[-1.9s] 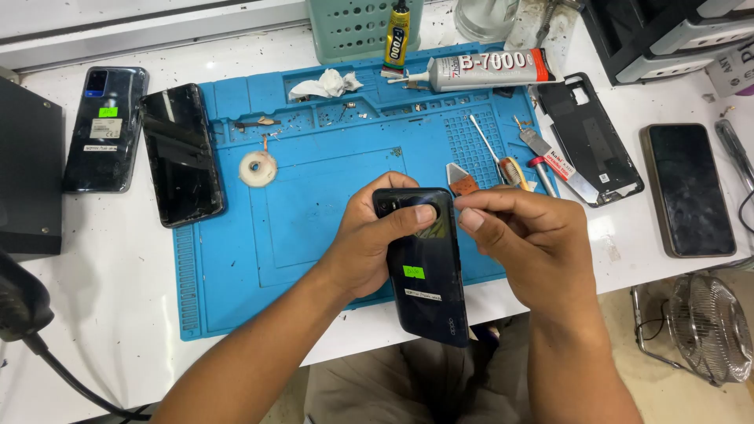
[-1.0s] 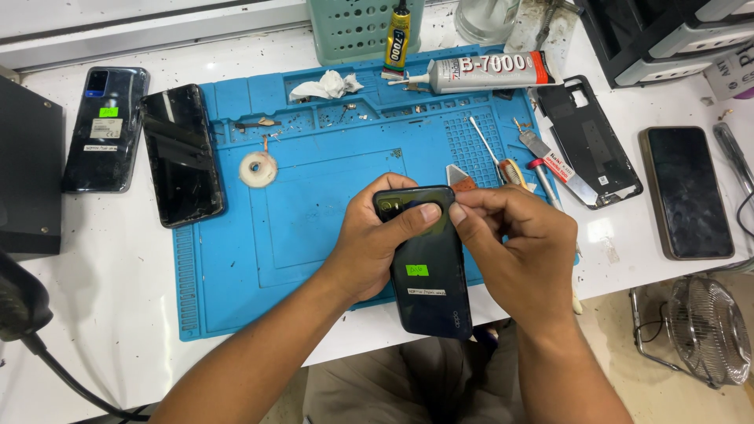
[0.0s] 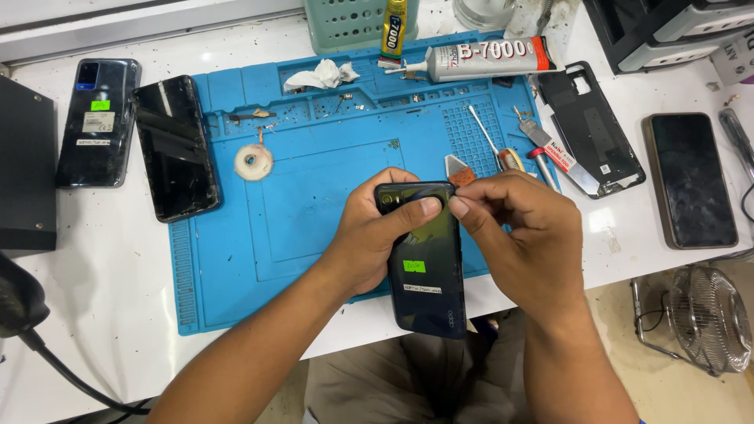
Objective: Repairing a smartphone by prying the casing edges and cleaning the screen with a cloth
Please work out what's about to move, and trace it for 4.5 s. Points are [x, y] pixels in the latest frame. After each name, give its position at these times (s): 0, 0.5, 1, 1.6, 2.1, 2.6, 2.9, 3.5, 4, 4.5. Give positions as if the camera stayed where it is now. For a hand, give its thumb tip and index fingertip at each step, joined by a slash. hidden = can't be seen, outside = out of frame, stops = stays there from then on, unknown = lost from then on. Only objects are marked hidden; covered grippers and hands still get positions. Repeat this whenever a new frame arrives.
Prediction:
dark blue Oppo smartphone: [424, 260] [380, 275] [361, 274] [439, 272] [441, 236] [444, 244] [445, 250] [449, 254] [449, 259] [441, 248]
left hand: [432, 202]/[419, 196] [348, 179]/[381, 176] [304, 178]/[342, 178] [435, 266]/[465, 237] [442, 242]/[449, 194] [447, 250]/[453, 207] [448, 257]/[459, 216] [451, 261]/[463, 221] [456, 267]/[465, 227] [446, 254]/[455, 207]
right hand: [456, 201]/[459, 199] [491, 236]/[500, 192] [367, 385]/[391, 296] [510, 231]/[479, 242] [562, 192]/[602, 139] [558, 225]/[570, 178] [547, 234]/[553, 183] [528, 232]/[533, 187] [513, 220]/[514, 186] [533, 217]/[526, 224]

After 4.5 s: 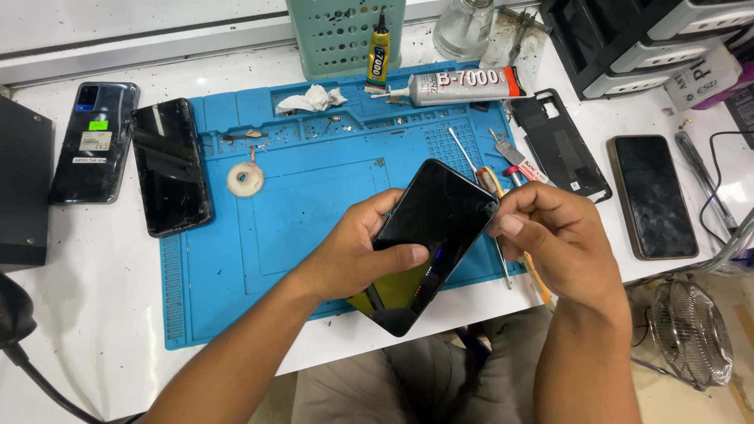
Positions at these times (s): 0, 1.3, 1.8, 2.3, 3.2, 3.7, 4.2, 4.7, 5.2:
dark blue Oppo smartphone: [422, 247] [406, 287] [404, 242] [407, 226] [410, 231] [412, 235] [421, 238] [430, 241] [435, 243]
left hand: [425, 250]/[434, 210] [409, 258]/[430, 273] [394, 218]/[433, 238] [416, 222]/[418, 195] [424, 226]/[430, 194] [427, 235]/[428, 202] [430, 243]/[427, 209] [442, 249]/[433, 215] [445, 251]/[434, 223]
right hand: [504, 218]/[499, 225] [470, 214]/[446, 211] [490, 185]/[476, 164] unknown

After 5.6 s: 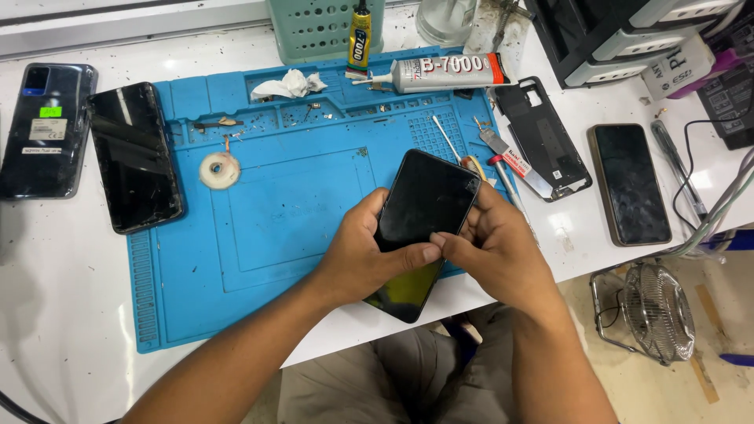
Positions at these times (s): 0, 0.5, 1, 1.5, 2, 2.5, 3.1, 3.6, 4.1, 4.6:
dark blue Oppo smartphone: [419, 236] [415, 248] [409, 249] [403, 258] [392, 162] [391, 166] [398, 171] [397, 173] [400, 176] [390, 170]
left hand: [437, 247]/[417, 222] [431, 253]/[425, 228] [421, 252]/[433, 225] [419, 234]/[427, 246] [414, 215]/[406, 189] [413, 218]/[408, 200] [414, 228]/[406, 220] [412, 225]/[407, 216] [413, 227]/[412, 208] [410, 221]/[405, 208]
right hand: [443, 240]/[438, 198] [458, 267]/[447, 199] [436, 260]/[435, 202] [419, 241]/[429, 216] [433, 229]/[432, 192] unknown

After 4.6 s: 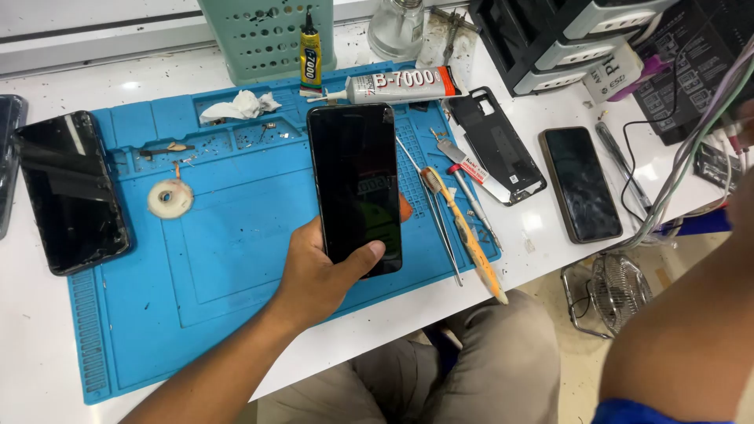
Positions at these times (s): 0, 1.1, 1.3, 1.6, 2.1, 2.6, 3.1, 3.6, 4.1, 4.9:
dark blue Oppo smartphone: [356, 191] [353, 189] [355, 190] [360, 193] [365, 194] [361, 192] [350, 190] [359, 195] [322, 173] [371, 194]
left hand: [380, 242]/[374, 228] [366, 237]/[364, 229] [368, 239]/[353, 245] [371, 241]/[340, 258] [373, 244]/[341, 259] [368, 236]/[356, 242] [342, 213]/[349, 238] [357, 233]/[365, 227] [332, 209]/[334, 232] [370, 241]/[342, 249]
right hand: outside/[730, 89] [403, 276]/[380, 216] [406, 278]/[388, 219] [401, 279]/[381, 236] [395, 277]/[415, 269] [373, 279]/[369, 239] [397, 265]/[385, 212] [384, 283]/[379, 228] [377, 261]/[375, 245] [429, 205]/[408, 190]

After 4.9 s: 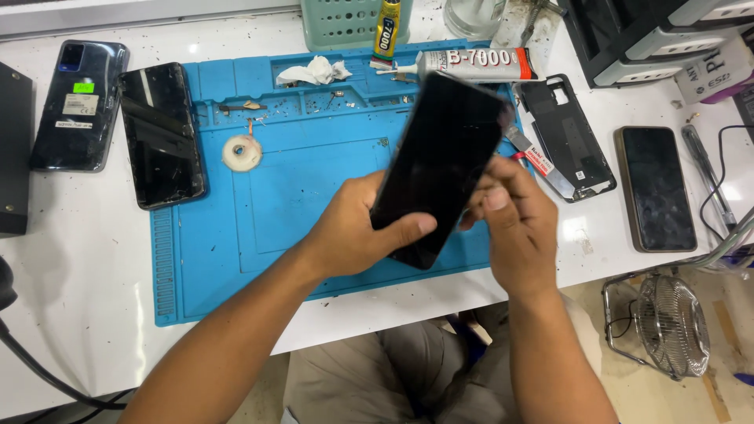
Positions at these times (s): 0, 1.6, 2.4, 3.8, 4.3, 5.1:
dark blue Oppo smartphone: [439, 168] [384, 226] [382, 225] [384, 228] [396, 246] [404, 262]
left hand: [435, 213]/[405, 218] [387, 169]/[368, 162] [382, 167]/[364, 161] [385, 167]/[368, 161] [410, 186]/[392, 177] [433, 217]/[423, 200]
right hand: [498, 187]/[474, 171] outside outside outside [723, 136]/[704, 124] [462, 218]/[444, 180]

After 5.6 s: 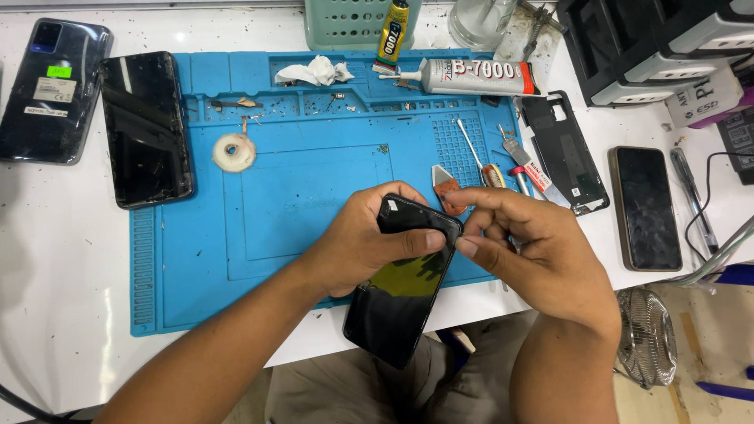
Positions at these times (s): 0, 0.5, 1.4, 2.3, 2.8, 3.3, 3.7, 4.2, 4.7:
dark blue Oppo smartphone: [403, 280] [403, 281] [399, 282] [402, 294] [385, 314] [394, 310] [400, 307] [399, 303] [390, 301]
left hand: [439, 239]/[426, 219] [439, 233]/[427, 220] [436, 226]/[415, 221] [437, 237]/[414, 230] [403, 221]/[415, 259] [420, 215]/[430, 232] [412, 215]/[424, 223] [414, 206]/[423, 218] [401, 204]/[415, 234]
right hand: [462, 242]/[450, 203] [451, 230]/[440, 200] [458, 238]/[449, 204] [448, 247]/[442, 212] [438, 234]/[401, 206] [438, 233]/[406, 198] [431, 242]/[404, 186] [430, 235]/[401, 187] [434, 202]/[402, 192]

